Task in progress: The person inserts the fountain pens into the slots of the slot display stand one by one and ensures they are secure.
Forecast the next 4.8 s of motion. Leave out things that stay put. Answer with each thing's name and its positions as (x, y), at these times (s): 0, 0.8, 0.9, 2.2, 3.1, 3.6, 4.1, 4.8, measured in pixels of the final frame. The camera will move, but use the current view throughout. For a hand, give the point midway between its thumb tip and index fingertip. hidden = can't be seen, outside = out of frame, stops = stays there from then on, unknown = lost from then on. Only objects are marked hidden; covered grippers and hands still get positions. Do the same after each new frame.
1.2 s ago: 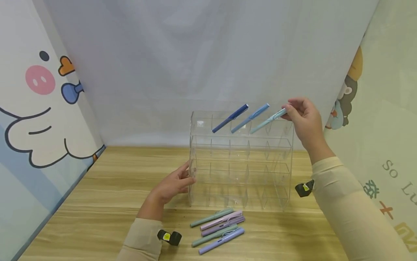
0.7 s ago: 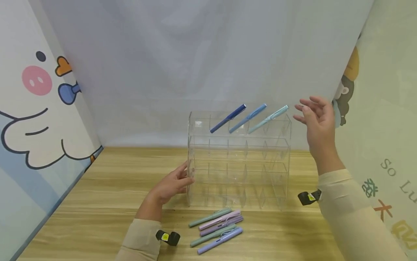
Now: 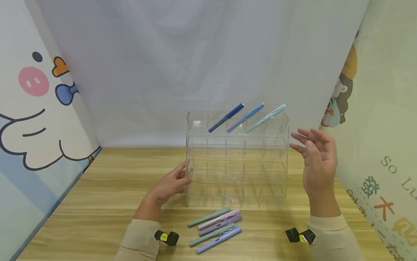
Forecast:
right hand: (301, 135) (294, 146) (293, 146) (242, 181) (223, 214) (230, 228) (232, 228) (236, 229)

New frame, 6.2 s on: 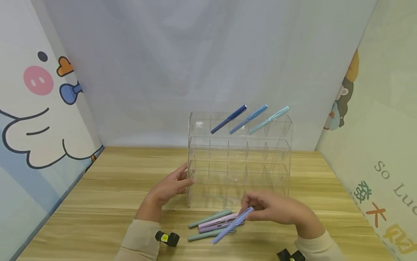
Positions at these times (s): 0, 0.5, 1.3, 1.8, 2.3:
periwinkle blue fountain pen: (233, 225) (247, 199) (265, 172) (274, 162) (268, 155)
right hand: (240, 210) (251, 179) (275, 155) (288, 150) (283, 147)

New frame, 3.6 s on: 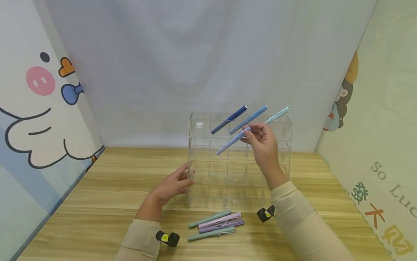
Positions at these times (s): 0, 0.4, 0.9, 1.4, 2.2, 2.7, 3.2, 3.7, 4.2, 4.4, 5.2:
right hand: (243, 129) (238, 132) (238, 134) (246, 128) (258, 153) (249, 172) (236, 188) (225, 212) (222, 223) (225, 225) (231, 226)

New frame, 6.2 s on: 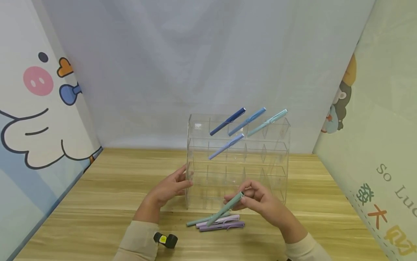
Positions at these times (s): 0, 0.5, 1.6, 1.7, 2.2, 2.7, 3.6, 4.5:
sage green fountain pen: (225, 209) (260, 185) (272, 163) (273, 154) (266, 133) (248, 145) stops
right hand: (235, 192) (264, 159) (275, 143) (276, 136) (272, 122) (257, 130) (253, 134) (265, 133)

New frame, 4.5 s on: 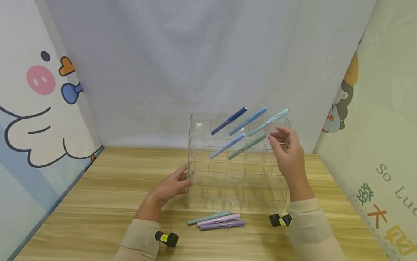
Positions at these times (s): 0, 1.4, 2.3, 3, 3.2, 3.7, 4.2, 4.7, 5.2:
purple fountain pen: (223, 225) (223, 225) (223, 225) (223, 226) (223, 223) (222, 216) (232, 212) (245, 198) (266, 177)
right hand: (267, 133) (239, 195) (234, 220) (236, 220) (237, 219) (227, 209) (230, 200) (245, 186) (263, 165)

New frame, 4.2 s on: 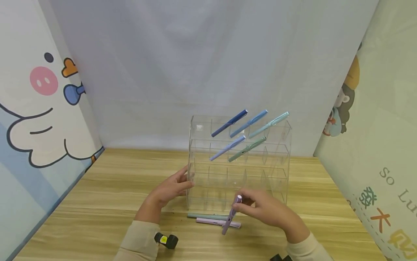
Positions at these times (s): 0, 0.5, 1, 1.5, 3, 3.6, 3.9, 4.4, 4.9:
purple fountain pen: (232, 215) (246, 201) (266, 180) (285, 158) (270, 148) (266, 149) stops
right hand: (230, 202) (245, 188) (264, 167) (292, 150) (275, 136) (274, 139) stops

